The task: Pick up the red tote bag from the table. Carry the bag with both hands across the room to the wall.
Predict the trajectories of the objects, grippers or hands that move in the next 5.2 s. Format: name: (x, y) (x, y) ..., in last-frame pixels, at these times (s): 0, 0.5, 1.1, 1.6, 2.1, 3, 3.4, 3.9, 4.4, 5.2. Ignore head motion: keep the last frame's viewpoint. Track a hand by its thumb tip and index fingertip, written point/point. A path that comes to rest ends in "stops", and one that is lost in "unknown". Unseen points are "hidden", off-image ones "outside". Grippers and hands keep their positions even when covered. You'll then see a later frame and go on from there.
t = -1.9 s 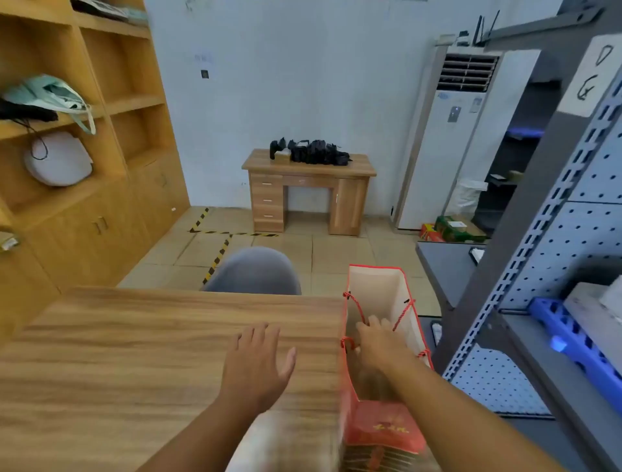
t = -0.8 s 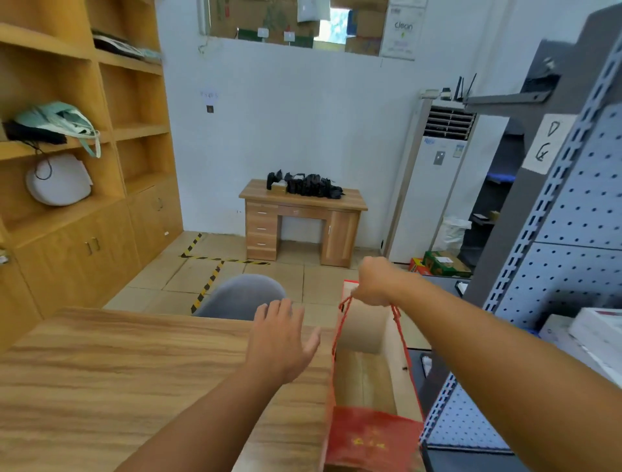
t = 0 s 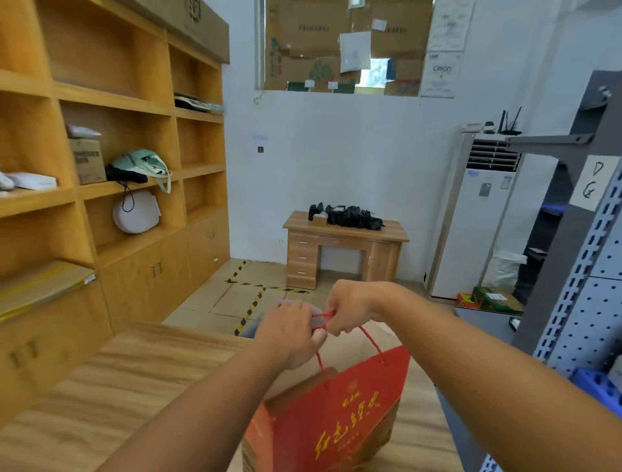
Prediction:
red paper tote bag: (330, 404) (172, 443) outside outside outside outside outside outside outside outside
left hand: (322, 325)/(307, 325) (176, 353)/(153, 351) outside unknown
right hand: (334, 331)/(339, 328) (188, 330)/(203, 331) outside outside outside outside outside outside outside outside

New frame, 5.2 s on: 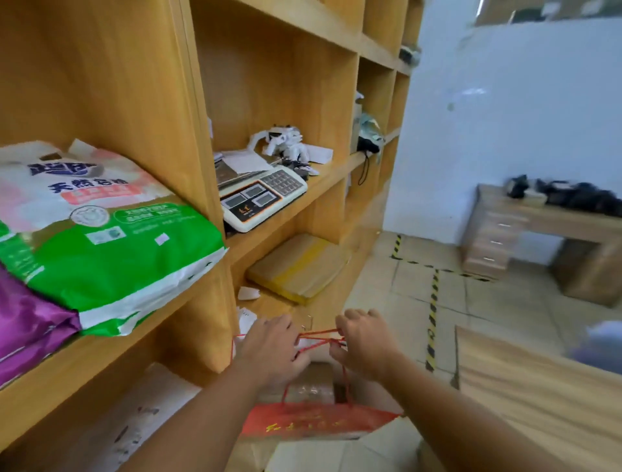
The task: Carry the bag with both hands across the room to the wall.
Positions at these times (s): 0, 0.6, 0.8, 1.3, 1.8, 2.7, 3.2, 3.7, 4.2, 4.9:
red paper tote bag: (316, 401) (382, 393) (393, 398) (382, 344) (382, 285) (407, 241) (416, 211) (430, 195) (436, 182) (439, 167)
left hand: (311, 350)/(295, 339) (377, 330)/(362, 319) (387, 324)/(373, 316) (379, 295)/(370, 289) (382, 248)/(377, 246) (407, 211)/(405, 213) (416, 189)/(415, 191) (429, 175)/(429, 177) (435, 163)/(435, 165) (435, 157)/(435, 156)
right hand: (329, 341)/(339, 328) (403, 318)/(411, 312) (415, 317)/(423, 311) (401, 289)/(409, 289) (402, 247)/(406, 249) (425, 212)/(429, 215) (433, 190)/(437, 194) (446, 176)/(447, 179) (449, 165)/(450, 167) (451, 153)/(452, 155)

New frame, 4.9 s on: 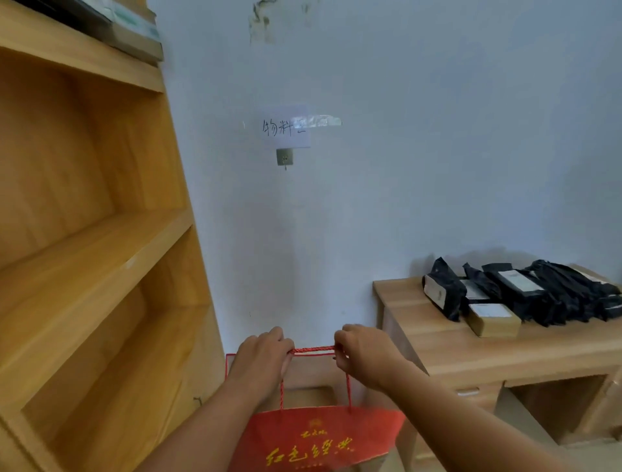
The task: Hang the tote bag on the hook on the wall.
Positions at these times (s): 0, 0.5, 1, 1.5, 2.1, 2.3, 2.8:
red paper tote bag: (315, 428) (299, 317) (287, 269) (292, 252) (288, 225) (288, 212) (291, 211)
left hand: (286, 364)/(286, 362) (282, 274)/(281, 275) (278, 239)/(277, 240) (279, 226)/(277, 228) (276, 196)/(276, 196) (275, 174)/(274, 174) (276, 170)/(274, 170)
right hand: (338, 344)/(342, 345) (315, 266)/(318, 269) (301, 233)/(302, 231) (300, 219)/(301, 219) (297, 193)/(298, 190) (294, 168)/(295, 167) (295, 166)/(295, 165)

